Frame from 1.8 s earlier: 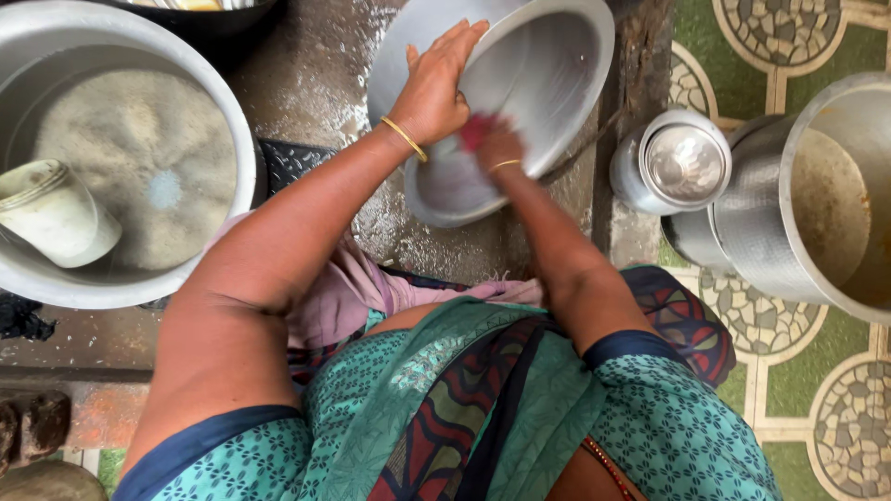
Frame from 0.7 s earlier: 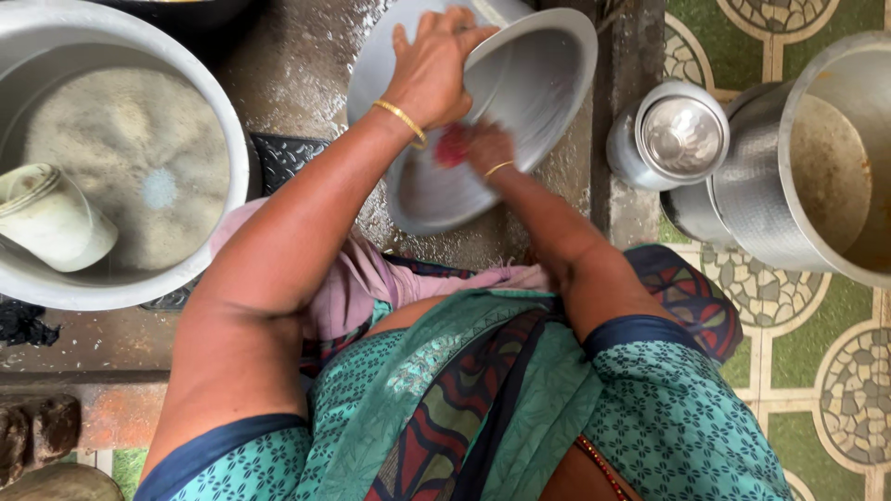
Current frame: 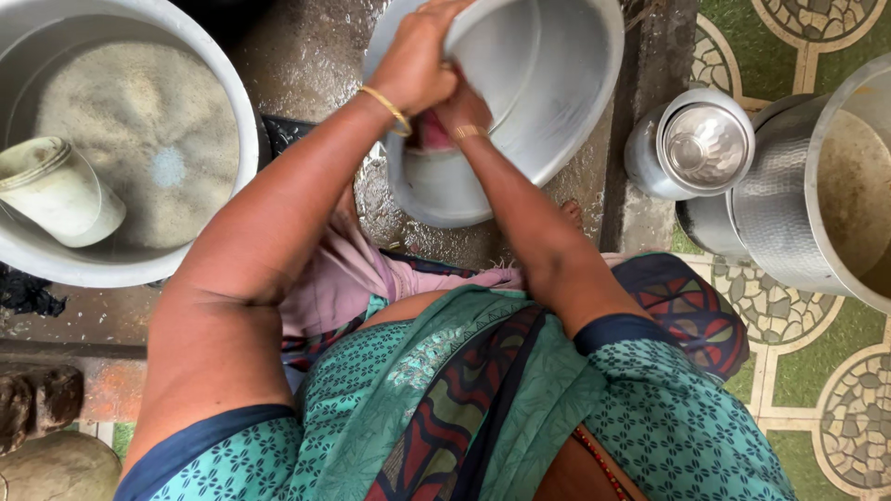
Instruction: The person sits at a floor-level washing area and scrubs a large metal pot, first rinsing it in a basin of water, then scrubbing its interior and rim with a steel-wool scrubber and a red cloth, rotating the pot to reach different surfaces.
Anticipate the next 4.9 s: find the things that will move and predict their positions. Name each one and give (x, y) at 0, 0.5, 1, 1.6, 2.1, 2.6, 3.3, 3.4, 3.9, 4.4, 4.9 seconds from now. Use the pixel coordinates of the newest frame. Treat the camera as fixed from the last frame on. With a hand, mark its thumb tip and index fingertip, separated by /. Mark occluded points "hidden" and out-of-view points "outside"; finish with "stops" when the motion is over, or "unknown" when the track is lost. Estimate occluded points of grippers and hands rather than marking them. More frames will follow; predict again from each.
large aluminium pot: (497, 90) (496, 89) (490, 94) (490, 103) hidden hidden (481, 106) (482, 106) (477, 103) (480, 97) (469, 110)
red cloth with steel-wool scrubber: (433, 129) (497, 29) (482, 58) (430, 168) (521, 133) (486, 154) (563, 63) (577, 46) (563, 59) (591, 80) (553, 125)
left hand: (445, 63)/outside (451, 65)/outside (433, 62)/outside (452, 75)/(474, 32) unknown
right hand: (428, 67)/(446, 39) (428, 9)/outside (468, 37)/(470, 52) (412, 135)/(401, 126) (501, 150)/(508, 106) (474, 160)/(480, 149) unknown

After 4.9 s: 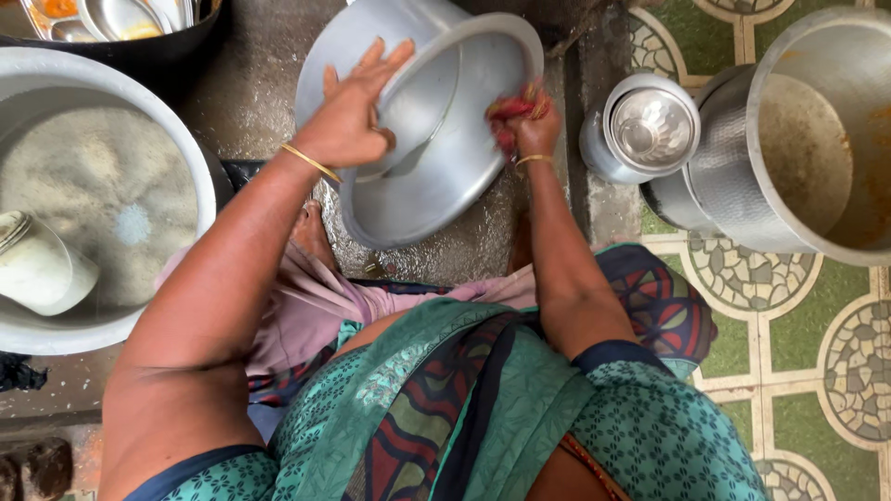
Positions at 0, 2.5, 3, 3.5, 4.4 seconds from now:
large aluminium pot: (422, 114) (445, 108) (424, 100) (414, 100) (421, 89)
red cloth with steel-wool scrubber: (508, 118) (502, 55) (454, 44) (415, 59) hidden
left hand: (374, 138)/(413, 51) (440, 101)/(467, 30) (392, 88)/(416, 32) (360, 88)/(389, 29) (344, 96)/(373, 21)
right hand: (507, 105)/(522, 70) (499, 73)/(506, 38) (451, 42)/(467, 35) (403, 55)/(409, 30) (325, 66)/(334, 50)

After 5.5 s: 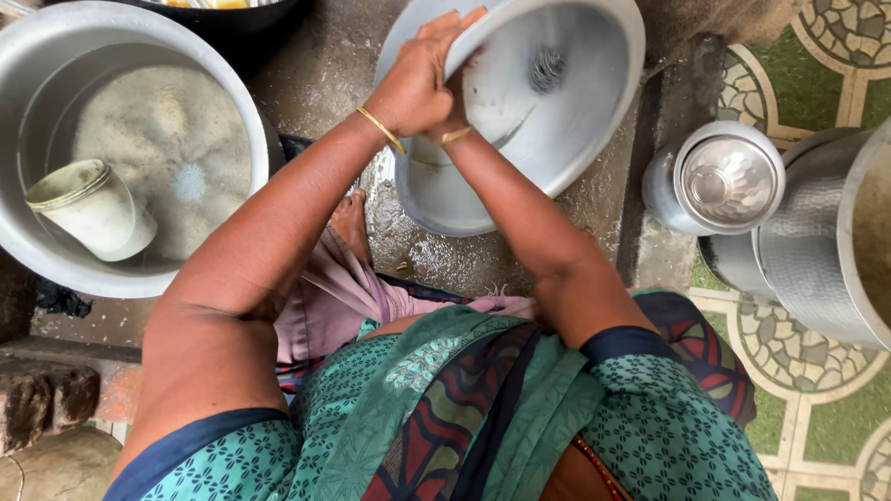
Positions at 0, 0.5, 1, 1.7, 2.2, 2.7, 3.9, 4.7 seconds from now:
red cloth with steel-wool scrubber: hidden (530, 85) (549, 90) (571, 97) (457, 176) (476, 148) (520, 118) (527, 90)
left hand: (440, 86)/(482, 21) (446, 99)/(500, 19) (475, 97)/(521, 25) (473, 84)/(516, 16) (477, 89)/(507, 20) (483, 82)/(522, 14) (479, 75)/(518, 13) (461, 88)/(513, 34)
right hand: (466, 17)/outside (511, 98)/(513, 51) (522, 33)/(533, 24) (602, 58)/(595, 51) (457, 163)/(446, 139) (449, 165)/(452, 127) (518, 128)/(505, 105) (522, 105)/(541, 79)

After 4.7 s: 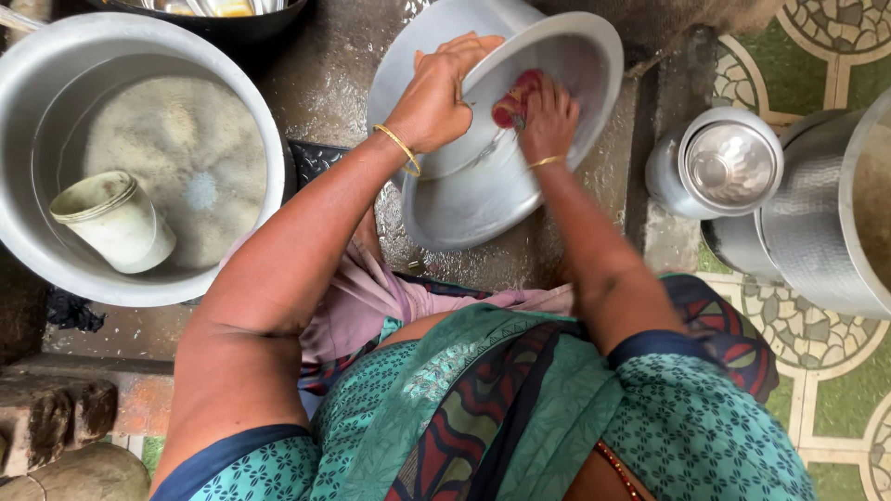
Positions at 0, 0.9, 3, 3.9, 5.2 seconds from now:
large aluminium pot: (494, 114) (493, 109) (504, 113) (506, 113) (487, 96)
red cloth with steel-wool scrubber: (517, 100) hidden hidden (575, 66) (506, 162)
left hand: (455, 103)/(502, 51) (438, 77)/(476, 34) (516, 84)/(530, 46) (507, 76)/(523, 36) (445, 57)/outside
right hand: (512, 114)/(529, 89) (433, 40)/outside (472, 90)/(462, 88) (596, 42)/(581, 37) (501, 161)/(503, 159)

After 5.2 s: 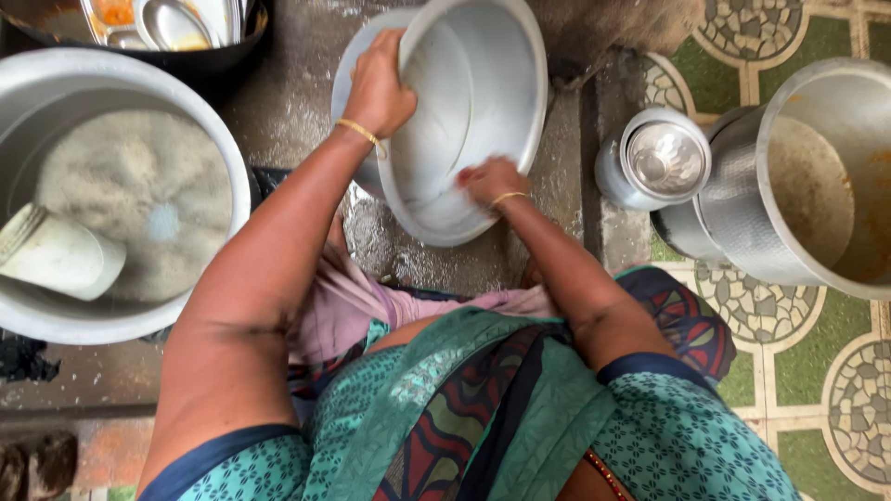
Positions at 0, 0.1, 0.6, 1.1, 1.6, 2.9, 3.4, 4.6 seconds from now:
large aluminium pot: (445, 114) (449, 113) (450, 131) (457, 127) (444, 115) (475, 114) (482, 117) (460, 109)
red cloth with steel-wool scrubber: (471, 178) (509, 131) (508, 67) (487, 88) (475, 158) (420, 163) (425, 205) (578, 85)
left hand: (402, 80)/(412, 26) (403, 85)/(418, 30) (417, 113)/(453, 53) (413, 123)/(459, 63) (388, 68)/(405, 35) (470, 54)/(461, 38) (442, 109)/(481, 47) (489, 113)/(467, 57)
right hand: (465, 177)/(467, 175) (502, 145)/(526, 124) (517, 65)/(535, 37) (518, 60)/(526, 46) (469, 157)/(485, 134) (405, 162)/(411, 130) (408, 159)/(403, 140) (605, 72)/(596, 66)

